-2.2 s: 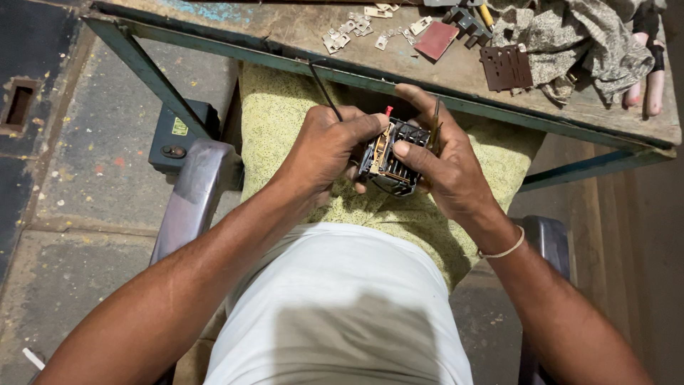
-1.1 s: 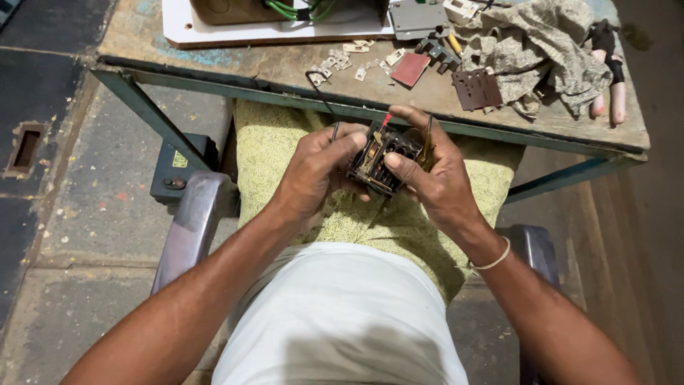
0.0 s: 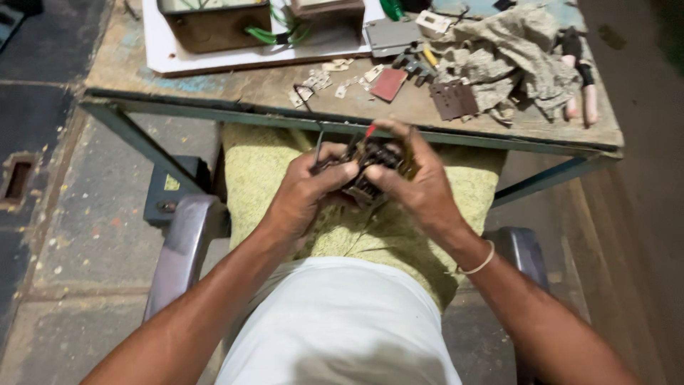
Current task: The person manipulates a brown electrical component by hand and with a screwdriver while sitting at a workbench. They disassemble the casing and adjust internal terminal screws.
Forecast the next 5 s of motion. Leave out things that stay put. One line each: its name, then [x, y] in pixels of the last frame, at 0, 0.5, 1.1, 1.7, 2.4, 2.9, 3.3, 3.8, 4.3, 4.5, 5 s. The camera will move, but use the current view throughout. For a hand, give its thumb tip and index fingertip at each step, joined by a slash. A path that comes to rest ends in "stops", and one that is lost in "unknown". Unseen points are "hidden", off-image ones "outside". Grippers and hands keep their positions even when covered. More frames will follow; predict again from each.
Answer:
black relay body with red button and wire: [376, 169] [360, 153] [352, 143] [353, 141] [348, 142] [351, 142] [353, 143] [352, 145] [349, 147] [346, 150] [347, 157]
brown slotted cover plate: [453, 99] [453, 96] [454, 92] [420, 117] [374, 129] [366, 133] [360, 138] [355, 141] [351, 145] [348, 149] [348, 157]
yellow-handled screwdriver: [409, 157] [475, 117] [487, 92] [466, 123] [433, 142] [427, 142] [421, 145] [419, 141] [413, 140] [411, 146] [414, 149]
left hand: [352, 166]/[360, 159] [340, 155]/[348, 145] [329, 168]/[336, 119] [332, 170]/[337, 121] [336, 172]/[337, 121] [334, 171]/[338, 121] [328, 175]/[340, 122] [324, 152]/[339, 126] [318, 137]/[339, 126] [323, 139]/[337, 131] [339, 149]/[337, 135]
right hand: [369, 170]/[378, 125] [445, 106]/[446, 88] [460, 92]/[479, 79] [444, 91]/[445, 79] [397, 132]/[404, 117] [389, 136]/[397, 123] [384, 140]/[391, 129] [384, 138]/[384, 131] [381, 140]/[378, 146] [376, 149]/[381, 157] [375, 148]/[377, 133]

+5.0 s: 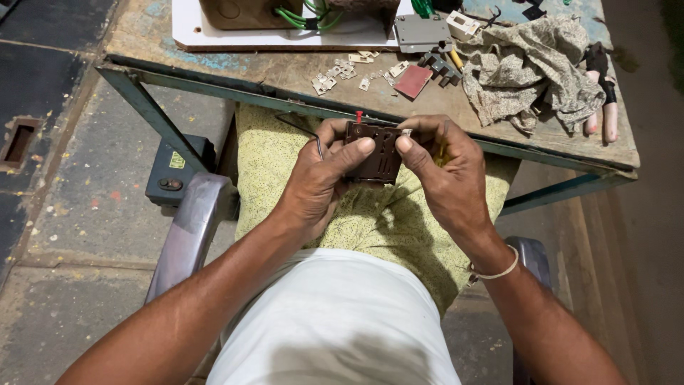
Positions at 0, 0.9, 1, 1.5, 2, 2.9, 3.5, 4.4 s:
left hand: [366, 142]/[362, 129] [369, 148]/[361, 131] [367, 148]/[361, 132] [355, 132]/[359, 139] [362, 149]/[366, 129] [354, 145]/[369, 132] [353, 147]/[363, 134] [351, 141]/[368, 130]
right hand: [401, 145]/[402, 131] [399, 147]/[399, 134] [398, 147]/[398, 136] [396, 153]/[392, 145] [398, 151]/[393, 144] [404, 150]/[397, 141] [395, 147]/[388, 143] [402, 147]/[400, 136]

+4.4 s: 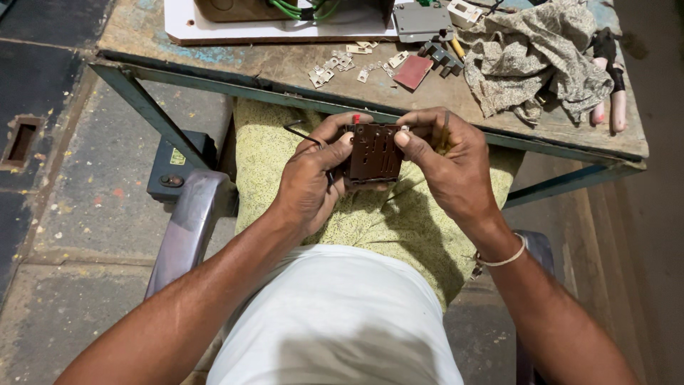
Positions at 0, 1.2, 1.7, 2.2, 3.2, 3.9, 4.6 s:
yellow-handled screwdriver: [444, 137] [430, 147] [440, 150] stops
left hand: [349, 133]/[367, 122] [363, 144]/[365, 118] [371, 159]/[367, 117] [366, 154]/[367, 116] [364, 150]/[364, 121] [371, 155]/[365, 124] [365, 158]/[362, 120]
right hand: [401, 139]/[399, 127] [387, 149]/[390, 119] [395, 145]/[403, 127] [395, 142]/[399, 127] [397, 138]/[394, 126] [393, 145]/[395, 135] [399, 140]/[402, 133]

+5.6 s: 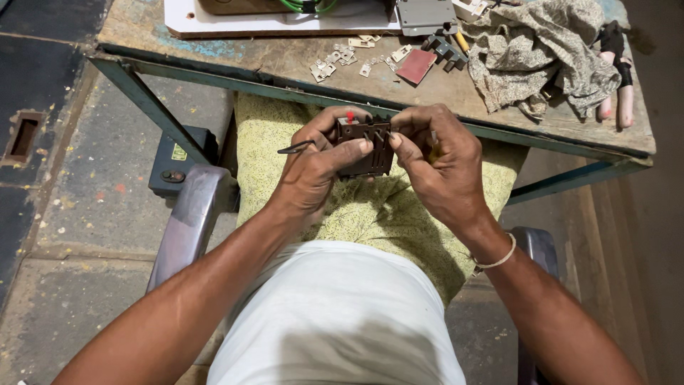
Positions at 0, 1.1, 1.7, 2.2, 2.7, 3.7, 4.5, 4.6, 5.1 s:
black relay body with red button and wire: [363, 145] [369, 140] [370, 131] [369, 135] [369, 139] [364, 142] [376, 144] stops
brown slotted cover plate: [366, 150] [370, 149] [372, 147] [372, 151] [371, 155] [368, 143] [379, 144] stops
yellow-handled screwdriver: [436, 148] [448, 141] [440, 142] [444, 137] [445, 135] [430, 145] [446, 138] [446, 138] [453, 141]
left hand: [366, 147]/[366, 121] [371, 149]/[371, 120] [373, 155]/[376, 116] [380, 158]/[375, 124] [384, 161]/[380, 131] [353, 132]/[360, 120] [348, 155]/[375, 116] [349, 162]/[377, 114] [348, 166]/[373, 110]
right hand: [393, 138]/[395, 127] [401, 133]/[406, 128] [401, 135]/[395, 114] [400, 141]/[390, 124] [397, 144]/[394, 130] [373, 180]/[380, 111] [401, 132]/[397, 118] stops

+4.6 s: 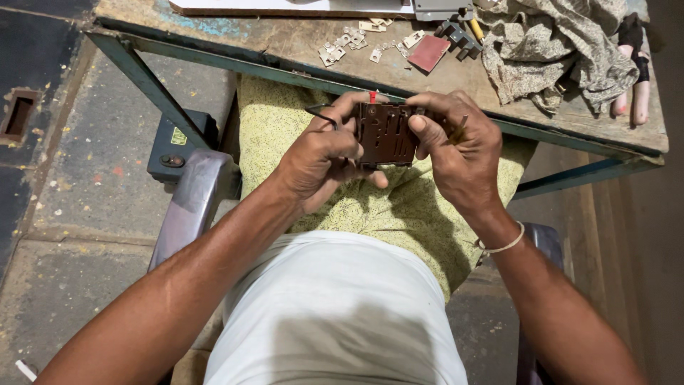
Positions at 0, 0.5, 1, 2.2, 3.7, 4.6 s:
black relay body with red button and wire: [384, 134] [385, 133] [380, 131] [376, 129] [375, 139] [363, 124]
brown slotted cover plate: [387, 134] [388, 134] [382, 134] [377, 138] [376, 147] [365, 128]
yellow-handled screwdriver: [456, 130] [463, 134] [457, 136] [450, 138] [476, 132] [425, 168]
left hand: [355, 152]/[385, 103] [353, 156]/[381, 99] [352, 149]/[380, 94] [377, 134]/[377, 105] [384, 144]/[378, 121] [366, 125]/[366, 102]
right hand: [412, 121]/[408, 106] [415, 124]/[412, 107] [410, 131]/[407, 110] [403, 133]/[413, 106] [436, 112]/[436, 92] [453, 85]/[446, 76]

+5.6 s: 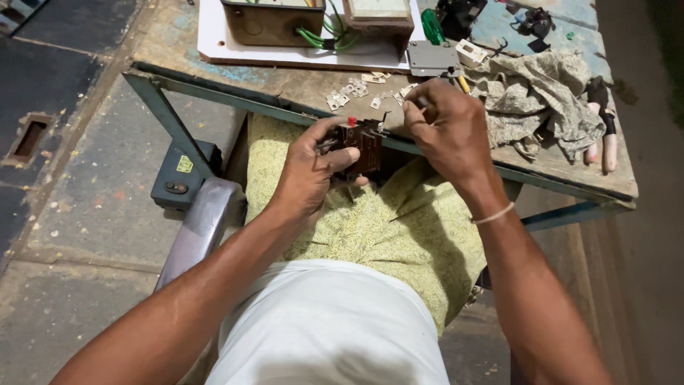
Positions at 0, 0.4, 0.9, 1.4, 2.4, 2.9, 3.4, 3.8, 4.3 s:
right hand: [407, 105]/[410, 109] [367, 131]/[366, 119] [355, 133]/[351, 120] [357, 134]/[356, 127] [358, 136]/[363, 127] stops

